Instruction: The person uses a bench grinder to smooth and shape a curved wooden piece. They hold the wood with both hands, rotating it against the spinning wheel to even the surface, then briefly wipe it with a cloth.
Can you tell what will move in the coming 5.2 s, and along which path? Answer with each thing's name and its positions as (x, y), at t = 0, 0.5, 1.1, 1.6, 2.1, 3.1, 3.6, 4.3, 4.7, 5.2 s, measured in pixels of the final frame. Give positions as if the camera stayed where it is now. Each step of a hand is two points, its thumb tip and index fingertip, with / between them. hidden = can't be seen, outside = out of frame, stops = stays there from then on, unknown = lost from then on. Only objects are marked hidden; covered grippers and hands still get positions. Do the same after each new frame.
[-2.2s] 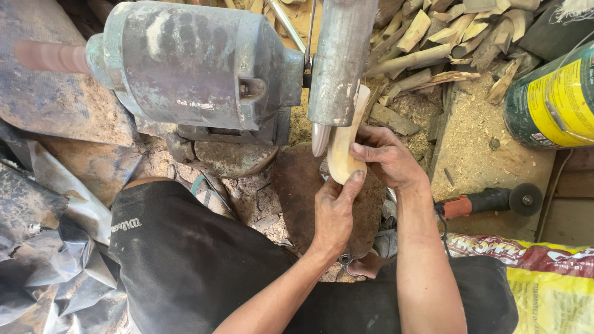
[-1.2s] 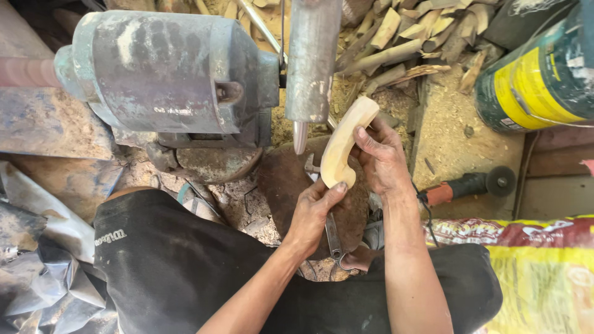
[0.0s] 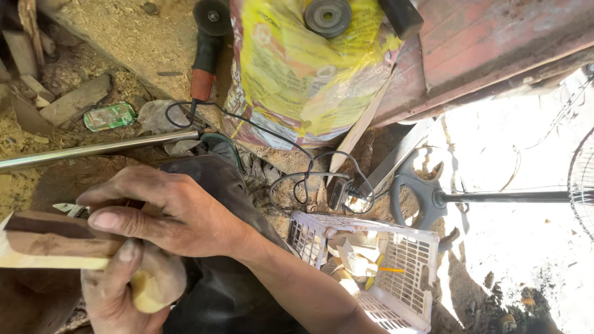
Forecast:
smooth curved pale wooden handle: (88, 252) (136, 259) (120, 280) (94, 186) (193, 97) (86, 111) (48, 129) (323, 148) (299, 159) (292, 156)
thin wooden board: (362, 128) (362, 128) (362, 128) hidden hidden hidden hidden (385, 104) (391, 129) (392, 121)
flat brown wood scrap: (31, 118) (31, 118) (31, 118) (31, 118) (31, 118) (124, 107) (82, 98) stops
left hand: (131, 250)/(120, 212) (168, 240)/(154, 220) (130, 266)/(115, 259) (111, 190)/(91, 181) (194, 117)/(179, 91) (93, 124)/(69, 119) (84, 110)/(78, 113) (335, 128)/(329, 125) (311, 138)/(303, 139) (287, 151)/(286, 134)
right hand: (101, 218)/(96, 198) (127, 225)/(117, 210) (166, 229)/(164, 211) (103, 208)/(79, 191) (85, 185)/(79, 169) (116, 183)/(105, 170) (30, 155)/(29, 140) (336, 120)/(370, 108) (369, 160)/(387, 146) (372, 148)/(380, 138)

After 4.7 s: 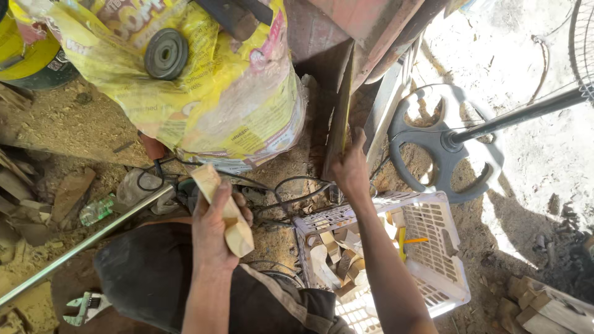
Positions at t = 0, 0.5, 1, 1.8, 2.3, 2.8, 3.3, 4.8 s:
smooth curved pale wooden handle: (223, 209) (187, 229) (46, 322) outside outside (307, 244) (304, 226) (302, 224)
thin wooden board: (342, 111) (342, 98) (285, 125) stops
left hand: (225, 183)/(224, 182) (170, 232)/(173, 206) outside/(32, 296) outside outside (296, 234)/(306, 231) (295, 222)/(301, 217) (294, 219)/(299, 218)
right hand: (334, 153)/(349, 129) (332, 140)/(338, 124) outside/(57, 312) outside (166, 316)/(164, 267) (338, 231)/(335, 228) (313, 255)/(320, 239) (352, 254)/(339, 234)

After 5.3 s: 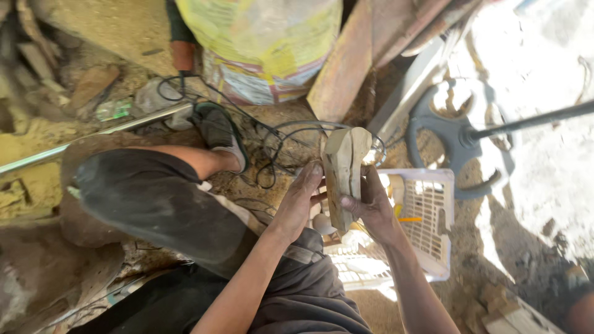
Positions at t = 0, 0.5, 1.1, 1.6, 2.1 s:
smooth curved pale wooden handle: (358, 167) (0, 243) outside outside hidden
rough-cut wooden handle blank: (339, 179) outside outside outside outside
left hand: (320, 170)/(327, 165) outside outside outside outside
right hand: (341, 199)/(352, 164) (49, 207)/(46, 193) outside outside/(2, 193) outside

